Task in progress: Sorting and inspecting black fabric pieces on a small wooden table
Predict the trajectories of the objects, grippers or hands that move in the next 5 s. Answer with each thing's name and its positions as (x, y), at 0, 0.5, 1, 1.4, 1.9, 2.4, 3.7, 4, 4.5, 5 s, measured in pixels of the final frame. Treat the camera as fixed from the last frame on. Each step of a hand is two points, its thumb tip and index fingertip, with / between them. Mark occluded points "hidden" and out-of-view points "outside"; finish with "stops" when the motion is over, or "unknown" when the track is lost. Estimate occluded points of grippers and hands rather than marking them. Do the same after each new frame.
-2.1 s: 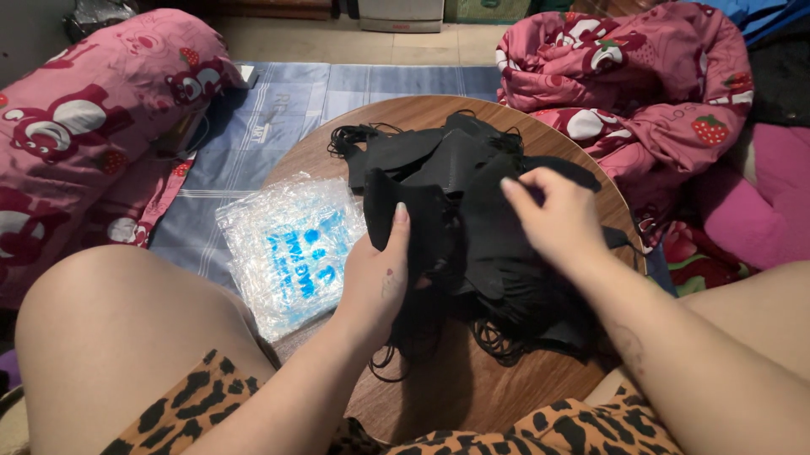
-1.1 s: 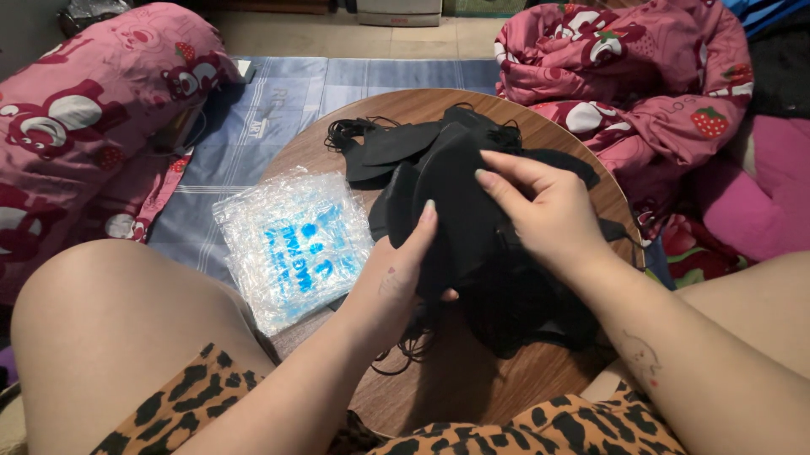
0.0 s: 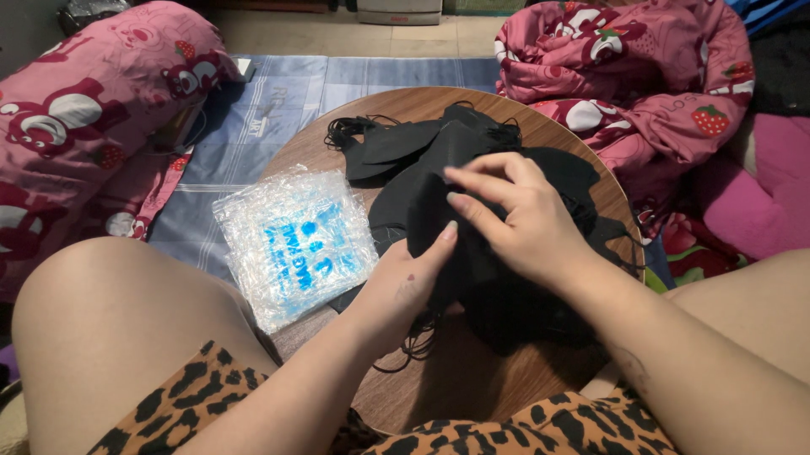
left hand: (468, 218)/(468, 251) (467, 236)/(466, 266) (460, 237)/(460, 253) (447, 254)/(451, 258) (443, 260)/(449, 260) (443, 257)/(443, 265) (438, 263)/(443, 265) (438, 262)/(443, 263) (439, 262)/(443, 265) (448, 258)/(447, 262)
right hand: (457, 201)/(447, 170) (447, 216)/(439, 177) (435, 228)/(417, 194) (428, 229)/(429, 159) (427, 223)/(433, 189) (426, 227)/(429, 190) (426, 229)/(428, 195) (427, 230)/(428, 197) (427, 230)/(428, 197) (426, 227)/(428, 190)

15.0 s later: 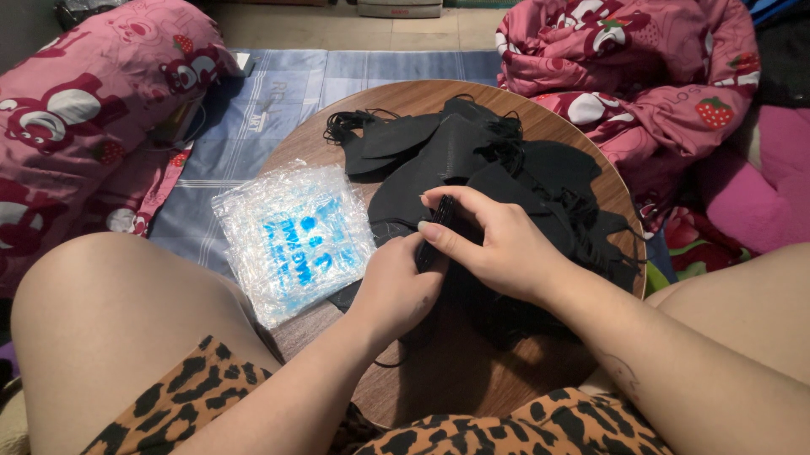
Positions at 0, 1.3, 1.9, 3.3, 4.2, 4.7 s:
stack of black face masks: (444, 227) (424, 227) (414, 225) (441, 233) (441, 227) (415, 229)
black face mask: hidden hidden (504, 208) (450, 233) hidden hidden
left hand: (444, 257)/(440, 262) (434, 224)/(431, 241) (415, 179)/(430, 215) (463, 214)/(457, 225) (468, 235)/(458, 261) (417, 169)/(427, 216)
right hand: (424, 228)/(425, 193) (453, 188)/(441, 174) (497, 211)/(524, 165) (458, 192)/(447, 178) (423, 225)/(407, 185) (472, 229)/(468, 172)

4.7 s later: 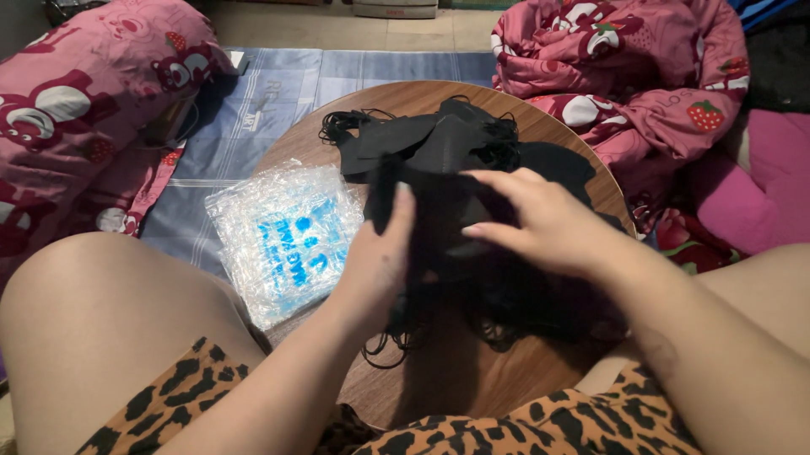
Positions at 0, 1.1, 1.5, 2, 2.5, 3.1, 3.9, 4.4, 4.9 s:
stack of black face masks: (411, 230) (411, 232) (440, 234) (444, 238) (445, 239) (449, 241) (464, 235) (476, 206) (471, 210)
black face mask: (487, 227) (483, 192) (451, 231) (451, 235) hidden hidden hidden hidden hidden
left hand: (414, 171)/(424, 217) (422, 189)/(429, 218) (466, 209)/(464, 228) (475, 223)/(466, 239) (466, 233)/(464, 259) (458, 228)/(457, 265) (480, 228)/(469, 261) (354, 281)/(320, 271) (360, 263)/(323, 264)
right hand: (468, 231)/(464, 174) (505, 151)/(495, 155) (457, 198)/(451, 173) (462, 197)/(450, 178) (445, 207)/(442, 146) (452, 220)/(454, 145) (469, 205)/(459, 212) (490, 163)/(483, 177) (486, 176)/(480, 186)

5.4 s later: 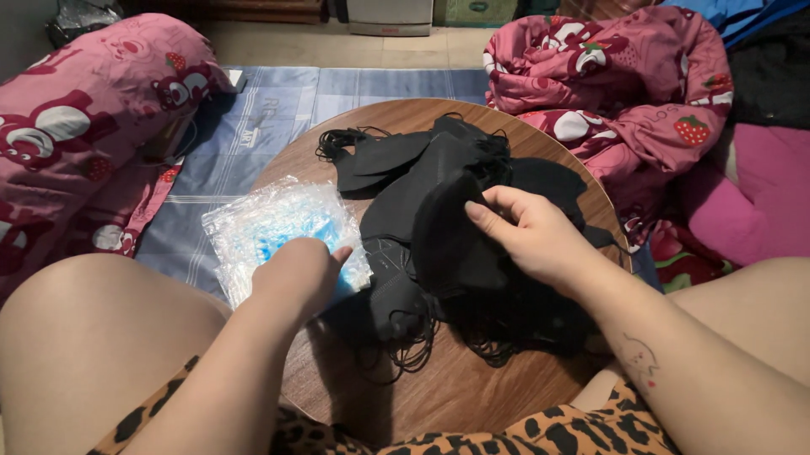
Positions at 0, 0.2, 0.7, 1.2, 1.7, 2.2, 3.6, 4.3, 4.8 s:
stack of black face masks: (462, 243) (451, 269) (456, 256) (492, 224) (495, 242) (459, 280) (478, 277) (483, 260) (469, 272)
clear plastic bag with blue print: (286, 246) (320, 235) (410, 206) (403, 203) (360, 174) (434, 219) (421, 187) (480, 214) (475, 254)
left hand: (347, 250)/(318, 275) (386, 236)/(378, 242) (428, 247)/(439, 234) (369, 196)/(406, 218) (272, 166)/(311, 157) (425, 239)/(436, 235) (476, 259)/(479, 216) (454, 233)/(446, 195) (428, 235)/(421, 254)
right hand: (469, 210)/(465, 218) (456, 227)/(446, 237) (456, 205)/(446, 219) (504, 167)/(489, 173) (491, 205)/(489, 198) (443, 265)/(423, 238) (464, 217)/(448, 198) (472, 210)/(467, 201) (433, 247)/(436, 229)

